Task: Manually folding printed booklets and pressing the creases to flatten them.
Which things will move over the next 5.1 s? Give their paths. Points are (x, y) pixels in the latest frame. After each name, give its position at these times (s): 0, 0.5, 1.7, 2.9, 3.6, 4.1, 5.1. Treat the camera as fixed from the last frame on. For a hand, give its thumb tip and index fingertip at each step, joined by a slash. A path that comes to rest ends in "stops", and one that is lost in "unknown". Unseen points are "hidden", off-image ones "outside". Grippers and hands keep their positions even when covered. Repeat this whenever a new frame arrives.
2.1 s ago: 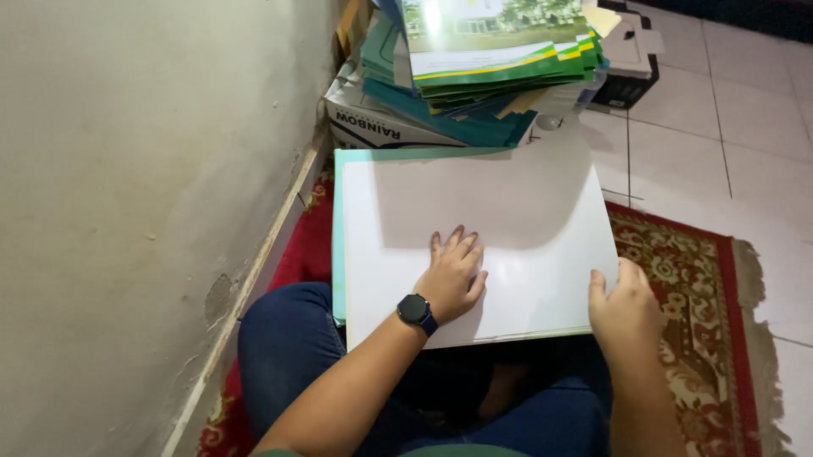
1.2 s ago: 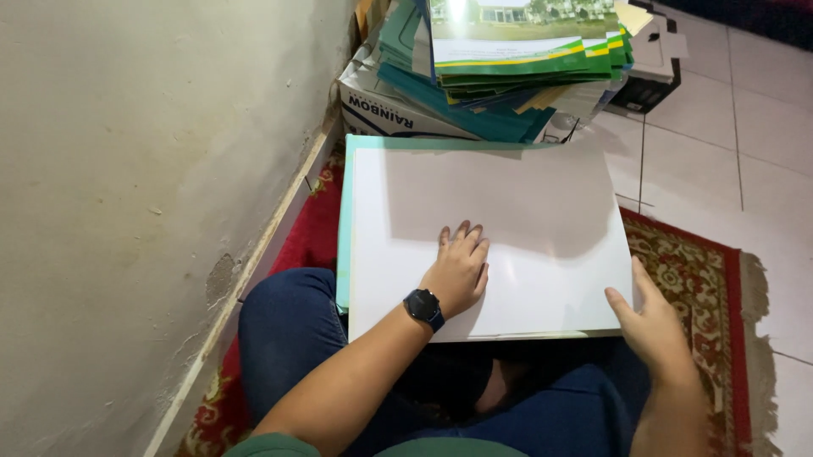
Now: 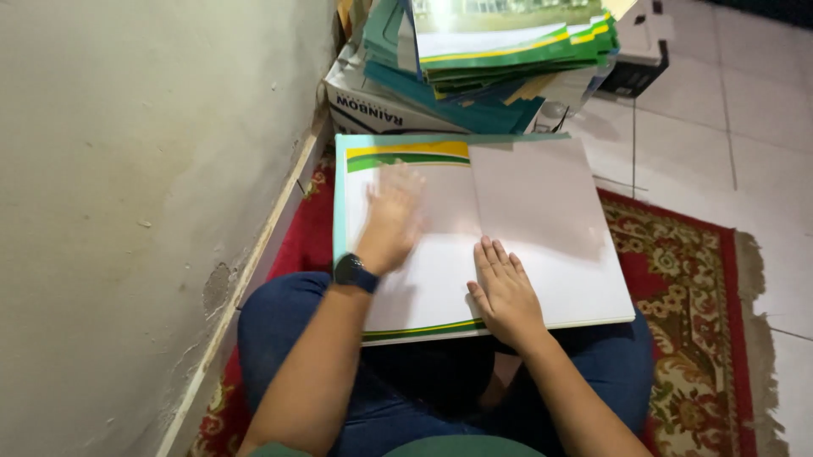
left hand: (422, 216)/(423, 176) (461, 238)/(460, 204) (461, 234)/(458, 197) (469, 179)/(455, 151) (452, 211)/(441, 179) (458, 214)/(444, 182) (478, 225)/(472, 191)
right hand: (466, 283)/(476, 246) (468, 236)/(473, 203) (458, 176)/(462, 145) (467, 290)/(474, 252) (453, 176)/(458, 149) (473, 255)/(477, 221) (478, 279)/(484, 242)

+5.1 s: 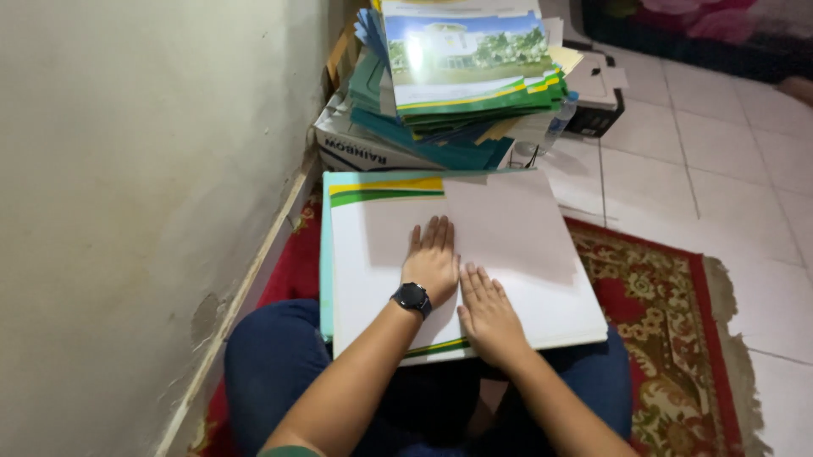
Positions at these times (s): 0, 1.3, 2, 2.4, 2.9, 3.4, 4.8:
printed booklet with green and yellow trim: (396, 264) (391, 265) (394, 268) (389, 270) (391, 267) (465, 202) (601, 97)
left hand: (456, 256)/(449, 225) (455, 245)/(449, 215) (461, 217)/(450, 191) (442, 253)/(438, 230) (439, 261)/(443, 225) (453, 286)/(471, 294) (469, 302)/(456, 303)
right hand: (459, 307)/(462, 271) (451, 298)/(457, 262) (453, 308)/(456, 273) (452, 327)/(464, 295) (468, 296)/(462, 304) (523, 320)/(520, 313) (720, 203)/(710, 221)

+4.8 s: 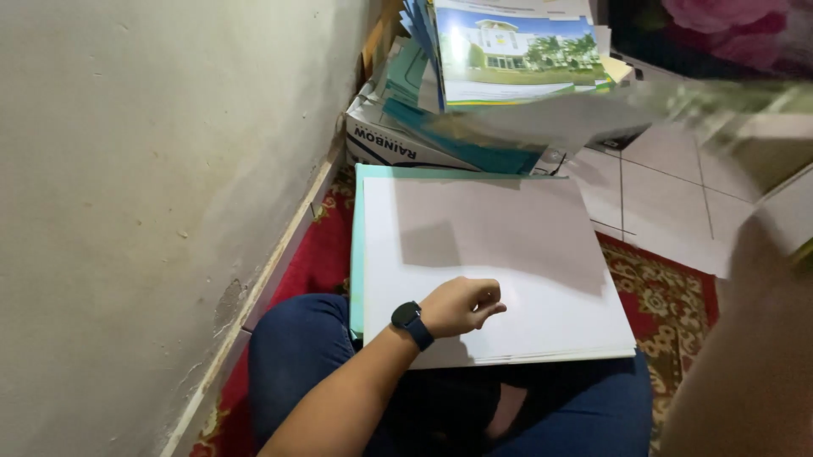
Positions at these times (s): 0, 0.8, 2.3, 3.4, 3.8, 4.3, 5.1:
printed booklet with green and yellow trim: (661, 112) (532, 68) stops
printed booklet with green and yellow trim: (489, 267) (489, 267) (498, 266) (457, 253) (429, 265) (421, 270) (415, 268)
left hand: (502, 311)/(488, 310) (501, 282)/(498, 277) (478, 273)/(480, 279) (435, 261)/(447, 263) (422, 222)/(427, 212) (466, 243)/(470, 217) (457, 232)/(451, 203)
right hand: (763, 229)/(747, 245) (527, 189)/(514, 183) (612, 302)/(621, 286) (482, 314)/(474, 287) (462, 322)/(461, 289) (459, 286)/(470, 251) (456, 220)/(456, 193)

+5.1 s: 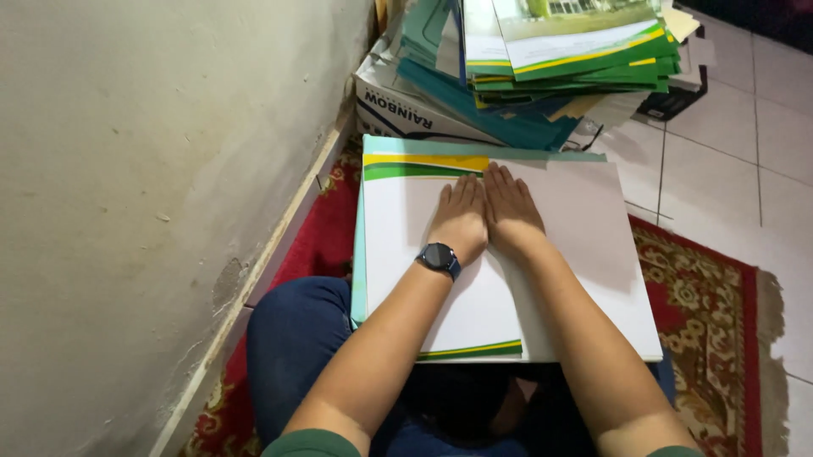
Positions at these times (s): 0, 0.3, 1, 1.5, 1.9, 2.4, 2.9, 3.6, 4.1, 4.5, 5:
printed booklet with green and yellow trim: (434, 256) (433, 258) (431, 258) (430, 258) (429, 254) (427, 262) (432, 255) (435, 258) (428, 257) (421, 247) (431, 254)
left hand: (483, 214)/(478, 181) (497, 207)/(475, 180) (499, 207)/(477, 176) (489, 209)/(490, 208) (495, 219)/(496, 190) (501, 199)/(492, 169) (492, 202)/(477, 172) (486, 203)/(478, 176) (500, 182)/(493, 153) (489, 215)/(478, 182) (483, 209)/(468, 178)
right hand: (482, 201)/(484, 170) (487, 247)/(491, 213) (477, 195)/(476, 161) (472, 198)/(479, 165) (484, 278)/(496, 240) (488, 319)/(500, 281) (486, 252)/(496, 219) (486, 237)/(495, 200) (491, 320)/(500, 279) (484, 301)/(493, 261) (473, 195)/(482, 165)

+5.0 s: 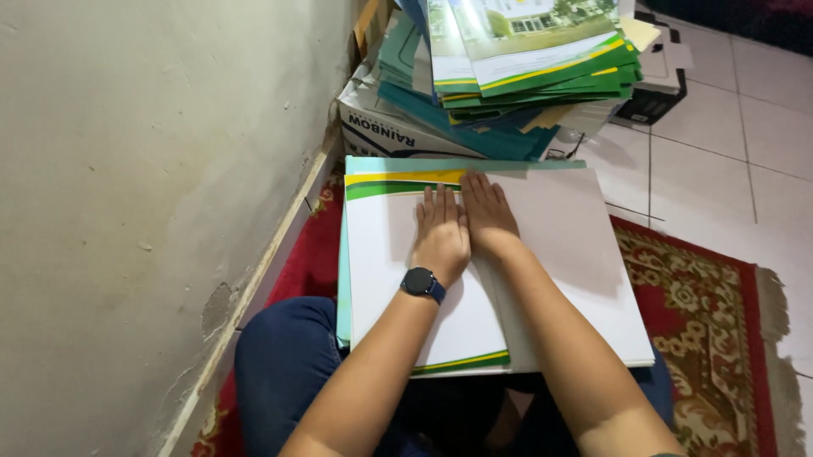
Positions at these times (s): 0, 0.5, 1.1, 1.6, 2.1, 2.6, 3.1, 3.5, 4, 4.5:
printed booklet with green and yellow trim: (419, 269) (423, 276) (415, 276) (418, 263) (420, 266) (418, 266) (421, 267) (468, 274) (473, 272) (518, 275)
left hand: (464, 221)/(448, 192) (474, 237)/(466, 204) (470, 180)/(460, 151) (462, 245)/(452, 212) (456, 245)/(446, 211) (488, 213)/(476, 181) (488, 224)/(486, 195) (491, 274)/(493, 268) (473, 294)/(490, 289) (478, 294)/(497, 278)
right hand: (457, 208)/(464, 178) (473, 252)/(478, 220) (490, 348)/(497, 304) (470, 262)/(475, 226) (457, 210)/(464, 177) (485, 348)/(499, 307) (471, 329)/(500, 277) (520, 307)/(529, 319) (463, 413)/(461, 372) (580, 373)/(570, 359)

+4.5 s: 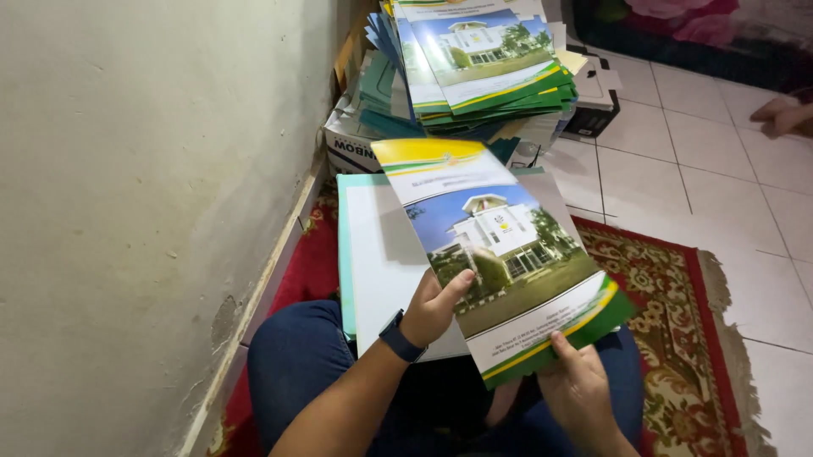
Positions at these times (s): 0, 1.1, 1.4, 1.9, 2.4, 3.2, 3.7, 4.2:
printed booklet with green and yellow trim: (498, 254) (498, 66) stops
printed booklet with green and yellow trim: (387, 267) (387, 267) (387, 267) (484, 260) (480, 250) (441, 249) (414, 265) (412, 263)
left hand: (466, 277)/(481, 263) (471, 266)/(473, 253) (459, 252)/(479, 247) (472, 281)/(476, 260) (464, 269)/(472, 263) (426, 242)/(430, 215) (457, 270)/(459, 244) (453, 241)/(451, 214)
right hand: (561, 342)/(551, 332) (522, 125)/(498, 127) (473, 291)/(489, 249) (583, 289)/(597, 280) (594, 275)/(611, 256) (475, 307)/(467, 276) (467, 315)/(462, 280) (456, 274)/(462, 243)

